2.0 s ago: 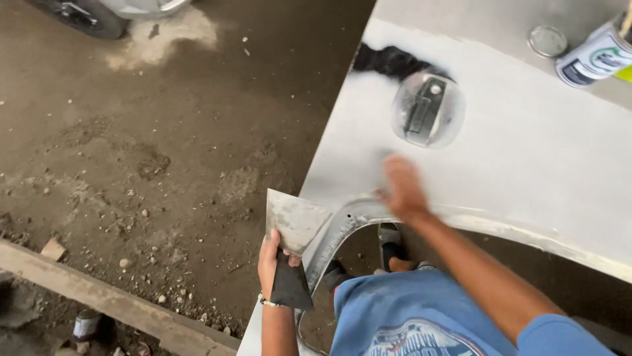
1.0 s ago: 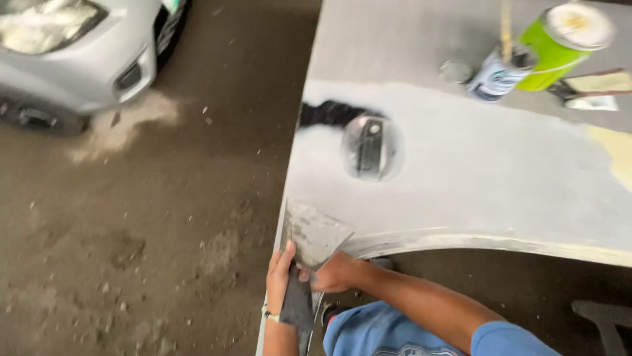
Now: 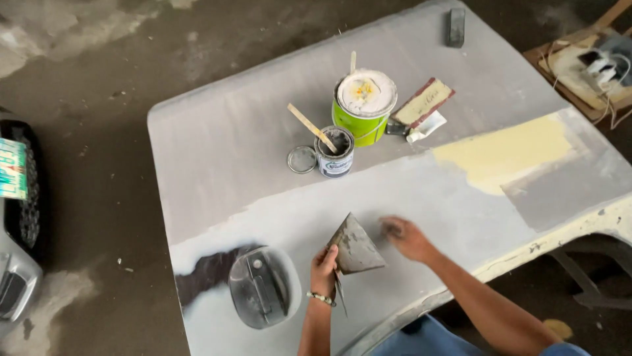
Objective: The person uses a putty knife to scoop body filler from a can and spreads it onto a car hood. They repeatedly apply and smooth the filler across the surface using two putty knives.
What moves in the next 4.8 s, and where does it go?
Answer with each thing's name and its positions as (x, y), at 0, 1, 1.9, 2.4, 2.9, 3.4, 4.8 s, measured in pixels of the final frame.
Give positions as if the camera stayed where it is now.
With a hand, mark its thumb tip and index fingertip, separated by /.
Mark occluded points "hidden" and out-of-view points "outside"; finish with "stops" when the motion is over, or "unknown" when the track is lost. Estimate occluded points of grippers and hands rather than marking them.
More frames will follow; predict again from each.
metal putty knife with mottled blade: (354, 248) (353, 239) (385, 207) (409, 192) (408, 194) (413, 192) (549, 140)
dark metal putty knife: (341, 294) (343, 294) (380, 255) (386, 230) (392, 231) (395, 231) (522, 172)
left hand: (333, 244)/(336, 252) (335, 245)/(337, 255) (371, 211)/(372, 219) (391, 195)/(390, 202) (395, 196)/(393, 202) (398, 198)/(397, 204) (528, 139)/(527, 143)
right hand: (387, 235)/(380, 221) (394, 187)/(404, 159) (449, 183)/(470, 163) (542, 214)/(577, 215) (540, 174)/(557, 179) (506, 190)/(521, 167) (599, 117)/(619, 105)

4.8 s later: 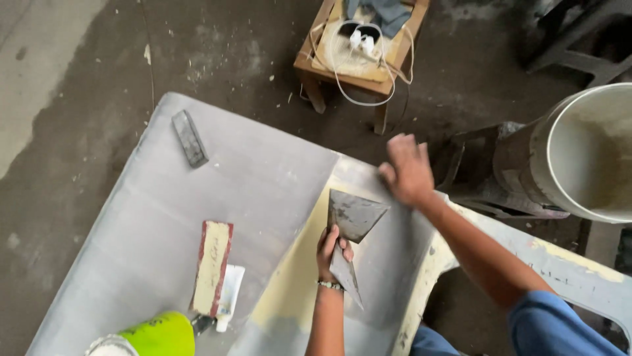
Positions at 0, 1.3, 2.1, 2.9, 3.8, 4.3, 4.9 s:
metal putty knife with mottled blade: (354, 215) outside outside outside outside outside outside
dark metal putty knife: (347, 276) outside outside outside outside outside outside
left hand: (334, 228)/(336, 233) outside outside outside outside outside outside
right hand: (381, 166)/(392, 139) outside/(283, 326) outside outside outside outside outside

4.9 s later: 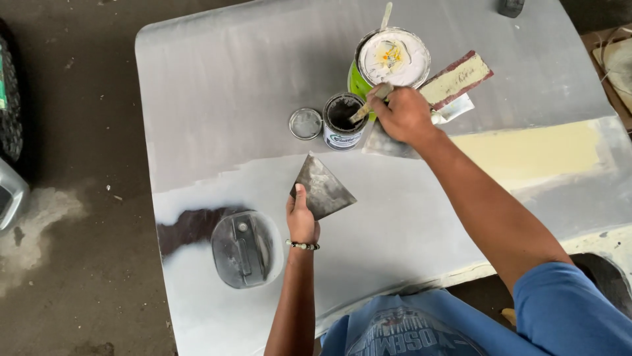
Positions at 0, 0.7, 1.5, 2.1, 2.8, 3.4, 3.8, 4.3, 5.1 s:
metal putty knife with mottled blade: (388, 141) (413, 155) (403, 162) (392, 169) (404, 152) (396, 152) (393, 147) (400, 152) (426, 158)
dark metal putty knife: (321, 190) (332, 177) (326, 162) (326, 167) (325, 167) (324, 164) (320, 164) (327, 163) (325, 158)
long wooden stir stick: (370, 103) (386, 118) (390, 117) (370, 126) (371, 111) (370, 112) (371, 105) (383, 116) (398, 123)
left hand: (297, 186)/(307, 181) (310, 173)/(319, 169) (304, 158)/(308, 153) (306, 161)/(312, 156) (303, 162)/(309, 158) (302, 159)/(309, 156) (299, 159)/(306, 155) (304, 158)/(312, 154) (303, 155)/(308, 150)
right hand: (371, 101)/(374, 105) (407, 105)/(401, 108) (398, 113)/(399, 125) (372, 124)/(369, 122) (377, 102)/(374, 106) (375, 103)/(372, 110) (379, 97)/(388, 113) (396, 105)/(389, 110) (429, 115)/(418, 118)

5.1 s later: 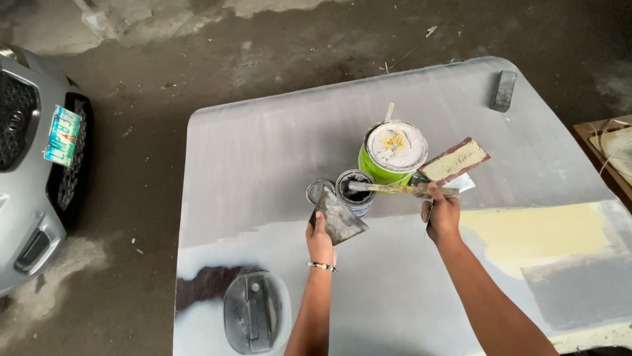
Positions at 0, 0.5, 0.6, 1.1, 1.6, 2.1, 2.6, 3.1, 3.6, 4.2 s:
metal putty knife with mottled blade: (431, 222) (432, 229) (437, 227) (435, 264) (438, 280) (430, 290) (406, 232) (424, 323) (453, 325) (460, 305)
dark metal putty knife: (338, 218) (337, 212) (338, 211) (350, 202) (344, 208) (345, 206) (341, 209) (359, 262) (397, 272) (463, 275)
long wooden stir stick: (403, 189) (406, 188) (409, 183) (405, 209) (403, 227) (395, 229) (380, 190) stops
left hand: (317, 213)/(322, 209) (316, 209)/(321, 205) (317, 206)/(322, 202) (322, 197)/(333, 193) (316, 202)/(327, 197) (319, 200)/(328, 198) (314, 202)/(326, 199) (336, 251)/(344, 247) (375, 263)/(380, 261) (456, 283)/(454, 265)
right hand: (431, 183)/(422, 186) (437, 186)/(427, 187) (442, 180)/(431, 182) (428, 213)/(418, 209) (420, 241)/(411, 230) (418, 254)/(404, 243) (387, 194)/(387, 183) (437, 291)/(424, 305) (476, 314)/(463, 304) (477, 309)/(466, 287)

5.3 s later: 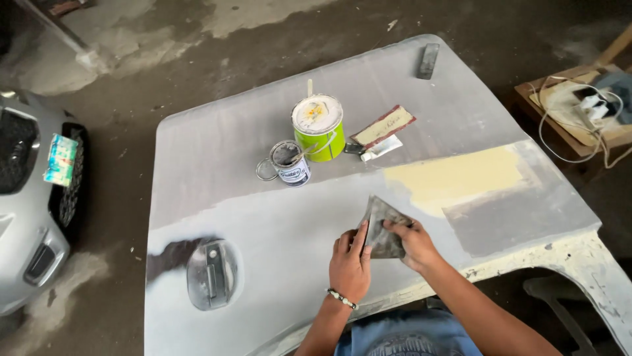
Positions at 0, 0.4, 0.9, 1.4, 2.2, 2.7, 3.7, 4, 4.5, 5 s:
metal putty knife with mottled blade: (387, 231) (395, 211) (388, 247) (384, 257) (371, 171) (364, 171) (365, 182) (370, 190) (384, 212) (403, 245)
dark metal putty knife: (368, 220) (345, 250) (347, 243) (351, 238) (352, 240) (347, 238) (348, 228) (349, 229) (344, 231) (341, 233)
left hand: (367, 246)/(365, 222) (318, 252)/(330, 241) (320, 243)/(332, 232) (342, 246)/(341, 226) (335, 239)/(341, 234) (327, 239)/(331, 235) (343, 231)/(343, 227) (343, 232)/(345, 229) (337, 236)/(335, 230) (334, 237)/(332, 234)
right hand: (387, 224)/(383, 220) (402, 214)/(399, 205) (382, 253)/(369, 236) (396, 252)/(388, 240) (379, 175)/(369, 168) (372, 171)/(361, 171) (381, 188)/(364, 179) (383, 197)/(367, 187) (394, 221)/(379, 208) (412, 257)/(395, 243)

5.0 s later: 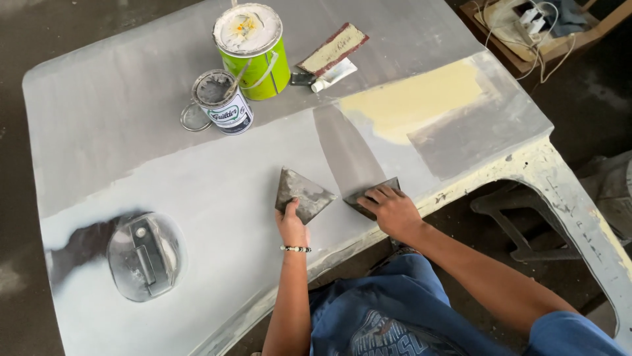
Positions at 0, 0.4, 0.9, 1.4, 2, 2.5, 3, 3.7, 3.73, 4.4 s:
metal putty knife with mottled blade: (369, 199) (377, 221) (340, 148) (313, 109) (309, 118) (313, 131) (334, 169) (359, 223) (359, 225) (334, 141)
dark metal putty knife: (301, 196) (300, 201) (299, 210) (310, 195) (300, 175) (299, 178) (294, 189) (291, 200) stops
left hand: (294, 201)/(292, 198) (294, 205)/(291, 201) (292, 217)/(287, 211) (304, 205)/(295, 194) (297, 184)/(265, 168) (295, 188)/(274, 171) (290, 198)/(270, 182) (290, 208)/(267, 190) stops
right hand: (380, 210)/(361, 198) (386, 235)/(367, 220) (350, 154)/(333, 148) (324, 111)/(311, 109) (321, 116)/(310, 116) (327, 132)/(313, 134) (350, 170)/(335, 169) (375, 234)/(351, 224) (374, 236)/(352, 225) (348, 145)/(333, 139)

